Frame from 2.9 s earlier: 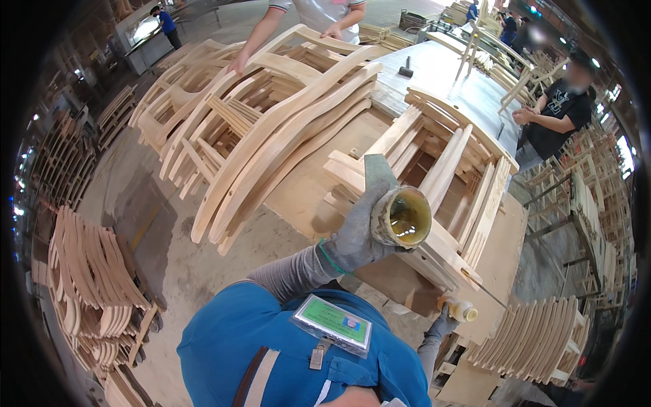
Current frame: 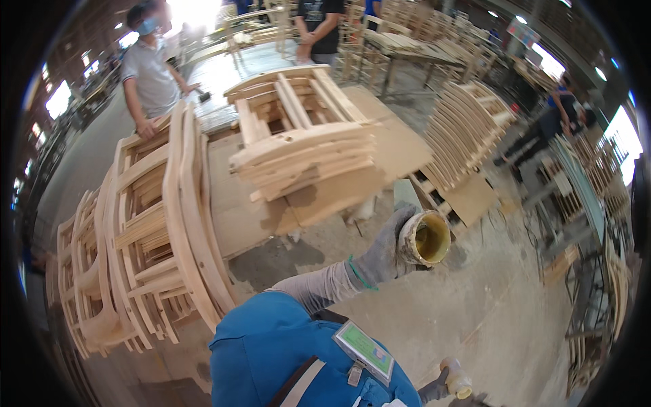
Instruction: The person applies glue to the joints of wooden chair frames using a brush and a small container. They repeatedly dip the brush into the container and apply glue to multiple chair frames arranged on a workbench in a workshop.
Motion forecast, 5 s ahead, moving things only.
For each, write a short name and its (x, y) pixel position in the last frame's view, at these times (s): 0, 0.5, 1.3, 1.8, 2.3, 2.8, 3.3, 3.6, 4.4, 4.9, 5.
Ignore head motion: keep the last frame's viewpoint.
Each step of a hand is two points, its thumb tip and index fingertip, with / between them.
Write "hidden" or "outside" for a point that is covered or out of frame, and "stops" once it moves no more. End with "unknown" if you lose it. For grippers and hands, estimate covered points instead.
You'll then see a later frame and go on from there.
glue cup with flat green base: (425, 238) (509, 375) (556, 388) (563, 386) (566, 392) (569, 396) (570, 396) hidden hidden hidden hidden
left hand: (410, 211)/(431, 217) (514, 356)/(521, 363) (565, 376)/(559, 386) (569, 382)/(564, 383) (568, 393)/(567, 387) unknown

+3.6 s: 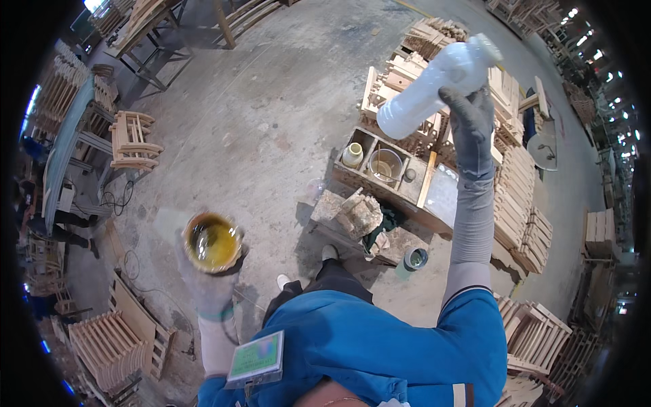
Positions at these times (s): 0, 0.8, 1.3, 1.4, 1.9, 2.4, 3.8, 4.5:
glue cup with flat green base: (213, 243) (205, 260) (196, 271) (199, 270) (206, 274) (211, 273) (211, 278) (215, 275)
white translucent plastic bottle: (437, 88) (255, 253) (226, 278) (226, 281) (206, 308) (200, 309) (188, 307) (249, 259)
left hand: (212, 241)/(211, 220) (162, 242)/(194, 223) (159, 256)/(183, 233) (158, 251)/(186, 229) (160, 249)/(197, 232) (165, 248)/(201, 232) (161, 254)/(204, 231) (167, 246)/(210, 236)
right hand: (432, 94)/(446, 66) (291, 222)/(218, 248) (266, 232)/(188, 274) (266, 233)/(189, 276) (248, 248)/(173, 304) (240, 247)/(168, 308) (245, 279)/(128, 339) (292, 245)/(234, 248)

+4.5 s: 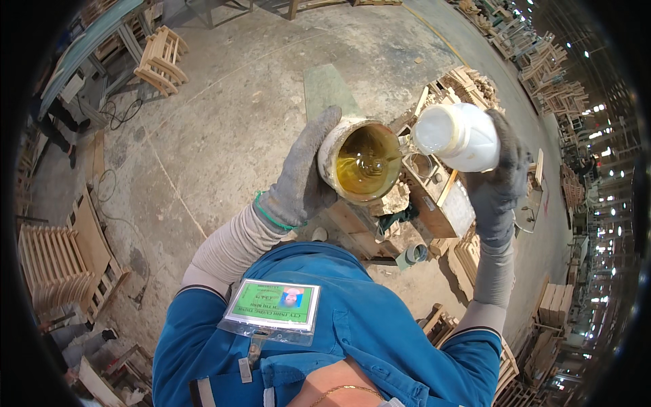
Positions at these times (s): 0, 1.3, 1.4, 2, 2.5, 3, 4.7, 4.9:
glue cup with flat green base: (360, 160) (413, 104) (415, 102) (312, 168) (243, 307) outside hidden hidden
white translucent plastic bottle: (460, 136) (454, 140) (453, 136) (418, 129) (411, 145) hidden hidden hidden
left hand: (324, 110)/(370, 125) (380, 71)/(396, 84) (381, 70)/(395, 82) (284, 188)/(270, 172) (211, 292)/(215, 265) (220, 406)/(210, 396) outside outside
right hand: (463, 147)/(491, 117) (454, 161)/(465, 116) (452, 156)/(465, 114) (415, 134)/(431, 125) (403, 152)/(418, 141) (251, 247)/(243, 232) (137, 365)/(133, 361) (139, 369)/(135, 366)

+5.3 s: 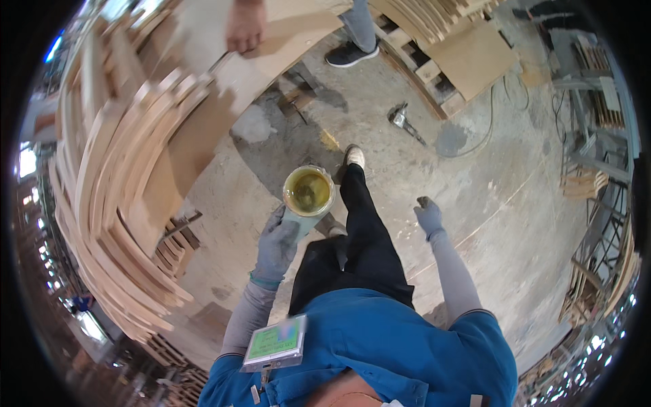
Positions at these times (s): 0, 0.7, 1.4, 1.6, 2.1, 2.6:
glue cup with flat green base: (308, 192) (348, 111) (343, 122) (343, 129) stops
metal pneumatic drill: (403, 120) (403, 120) (403, 123) (396, 131) (392, 139) (391, 140)
left hand: (289, 222)/(292, 202) (322, 142)/(326, 138) (334, 138)/(333, 137) (341, 142)/(339, 141) (303, 114)/(295, 113) (293, 110)/(294, 110)
right hand: (412, 206)/(416, 197) (404, 142)/(408, 136) (405, 127)/(410, 119) (393, 139)/(394, 137) (386, 144)/(389, 146) (385, 146)/(389, 148)

